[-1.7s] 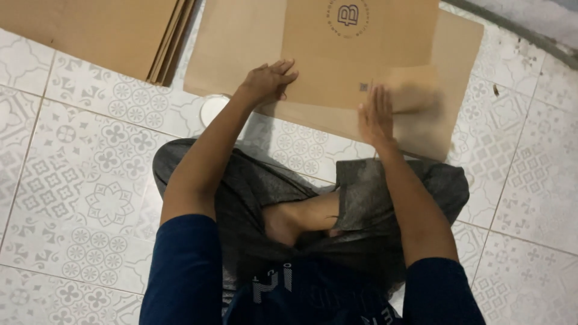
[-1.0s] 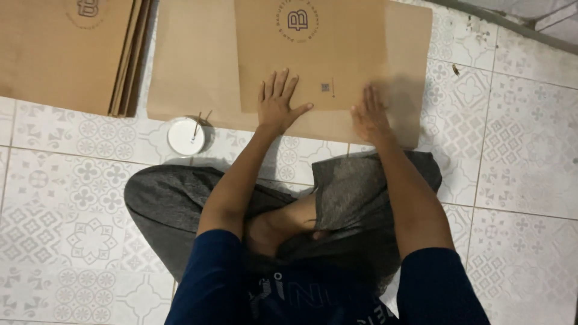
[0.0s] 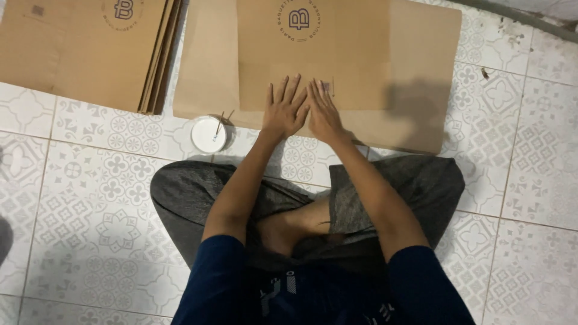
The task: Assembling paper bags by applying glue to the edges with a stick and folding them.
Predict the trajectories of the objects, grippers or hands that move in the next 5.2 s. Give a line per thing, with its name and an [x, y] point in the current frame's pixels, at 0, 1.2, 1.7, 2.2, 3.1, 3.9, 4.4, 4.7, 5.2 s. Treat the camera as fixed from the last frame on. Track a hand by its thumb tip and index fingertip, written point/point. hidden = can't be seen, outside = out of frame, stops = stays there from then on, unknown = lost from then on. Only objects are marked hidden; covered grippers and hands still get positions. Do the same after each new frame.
brown paper bag sheet with logo: [314, 54] [309, 45] [310, 46] [314, 68] [315, 73] stops
thin glue applicator stick: [219, 125] [219, 125] [219, 125] [219, 125] [219, 125] [208, 110] [207, 110] [198, 110] [190, 113]
left hand: [308, 107]/[309, 87] [246, 67]/[241, 63] [233, 59]/[233, 58] [283, 138]/[281, 121] [174, 133]/[175, 128] [180, 129]/[188, 120] stops
right hand: [315, 113]/[309, 83] [377, 70]/[386, 51] [405, 64]/[413, 66] [361, 132]/[363, 118] [227, 123]/[230, 112] [204, 101]/[206, 95] [200, 102]/[199, 96] [191, 106]/[188, 101] [184, 110]/[178, 107]

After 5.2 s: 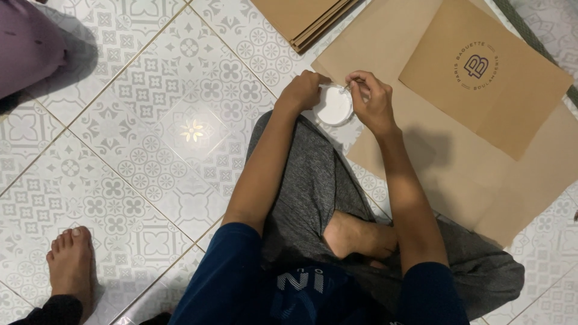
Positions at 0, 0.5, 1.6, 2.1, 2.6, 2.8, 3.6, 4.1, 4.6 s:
brown paper bag sheet with logo: [458, 121] [458, 121] [458, 121] [458, 121] [458, 121] [458, 121] [458, 121] [463, 147] [467, 148]
thin glue applicator stick: [349, 86] [345, 86] [356, 90] [353, 87] [404, 96] [428, 111] [454, 130] [430, 125] [424, 123]
left hand: [318, 89]/[325, 82] [317, 89]/[323, 82] [316, 92]/[326, 80] [318, 92]/[329, 80] [312, 89]/[317, 73] [364, 91]/[368, 72] [406, 95]/[397, 80] [405, 104]/[410, 102] [414, 106]/[419, 102]
right hand: [354, 82]/[351, 76] [346, 86]/[343, 81] [358, 86]/[358, 76] [354, 89]/[349, 78] [421, 95]/[423, 84] [445, 112]/[446, 105] [478, 132]/[486, 127] [450, 130]/[458, 124] [437, 130]/[447, 122]

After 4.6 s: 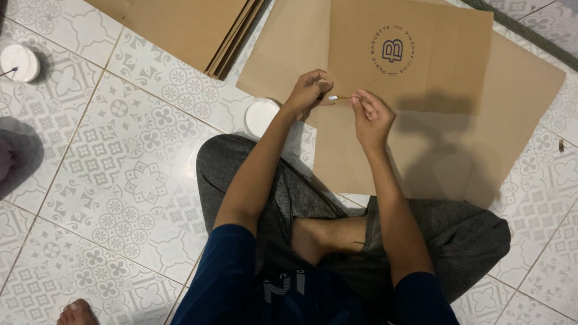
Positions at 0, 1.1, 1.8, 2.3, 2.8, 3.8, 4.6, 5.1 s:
thin glue applicator stick: [344, 97] [342, 98] [365, 101] [346, 101] [348, 101] [368, 104] [376, 106] [375, 106]
left hand: [330, 85]/[334, 80] [330, 88]/[334, 83] [330, 86]/[336, 81] [329, 89]/[336, 84] [328, 88]/[335, 86] [331, 88]/[337, 86] [328, 89]/[331, 91] [326, 90]/[328, 93]
right hand: [355, 99]/[360, 89] [353, 99]/[358, 89] [373, 104]/[379, 95] [355, 101]/[361, 93] [358, 103]/[364, 96] [377, 106]/[383, 101] [383, 107]/[388, 103] [387, 106]/[392, 103]

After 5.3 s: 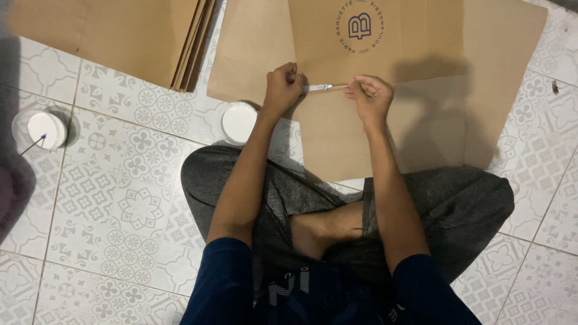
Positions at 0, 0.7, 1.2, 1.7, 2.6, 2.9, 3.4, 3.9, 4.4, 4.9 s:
brown paper bag sheet with logo: [382, 82] [382, 84] [383, 84] [383, 81] [369, 74] [369, 74] [369, 74] [369, 74] [378, 74] [385, 77]
thin glue applicator stick: [340, 87] [329, 87] [355, 85] [364, 83] [250, 103] [239, 101] [235, 98] [303, 81] [437, 64] [444, 69]
left hand: [298, 75]/[300, 78] [297, 77]/[297, 81] [298, 78]/[296, 82] [297, 77]/[295, 81] [221, 102]/[225, 97] [217, 103]/[230, 96] [221, 97]/[229, 91] [249, 58]/[252, 52] [296, 67]/[296, 59] [311, 57]/[297, 50]
right hand: [353, 83]/[356, 78] [341, 85]/[343, 79] [367, 84]/[371, 77] [376, 81]/[379, 79] [251, 99]/[252, 91] [239, 100]/[236, 92] [238, 93]/[238, 86] [317, 72]/[314, 70] [454, 60]/[450, 57] [469, 69]/[472, 65]

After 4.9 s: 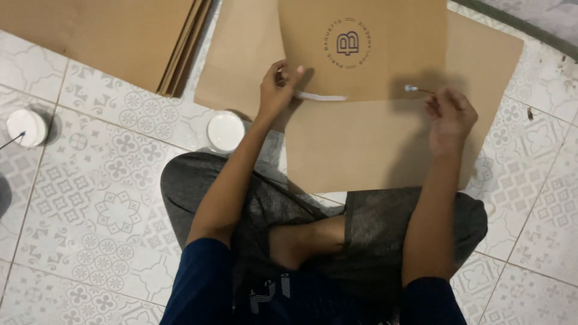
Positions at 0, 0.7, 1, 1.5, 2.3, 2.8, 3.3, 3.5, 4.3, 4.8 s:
thin glue applicator stick: [423, 90] [368, 96] [370, 96] [384, 93] [373, 96] [402, 97] [404, 96] [416, 94] [360, 94] [411, 90]
left hand: [300, 72]/[288, 64] [291, 73]/[291, 80] stops
right hand: [444, 92]/[447, 88] [377, 94]/[379, 89] [379, 92]/[381, 89] [396, 91]/[399, 88] [387, 93]/[388, 88] [416, 94]/[417, 92] [414, 95]/[417, 91] [430, 94]/[432, 91] [369, 92]/[371, 87] [426, 90]/[428, 87]

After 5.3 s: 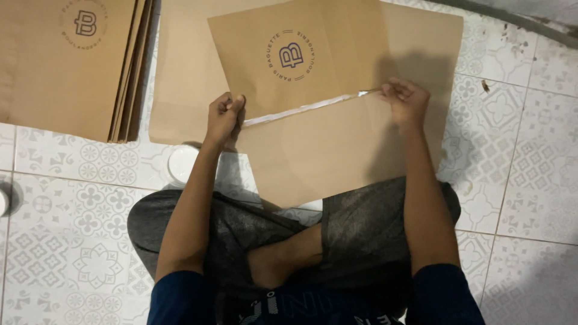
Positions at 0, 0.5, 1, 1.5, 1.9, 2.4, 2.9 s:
thin glue applicator stick: [373, 90] [370, 91] [358, 93] [354, 93] [242, 132] [188, 144] [192, 137]
left hand: [239, 97]/[235, 108] [241, 97]/[238, 108] [240, 96]/[238, 108] [245, 98]/[243, 119] [180, 139]/[181, 134] stops
right hand: [386, 87]/[392, 82] [380, 85]/[383, 81] [370, 88]/[372, 83] [367, 89]/[374, 81] [250, 121]/[257, 113] [187, 140]/[185, 135] [195, 129]/[194, 123]

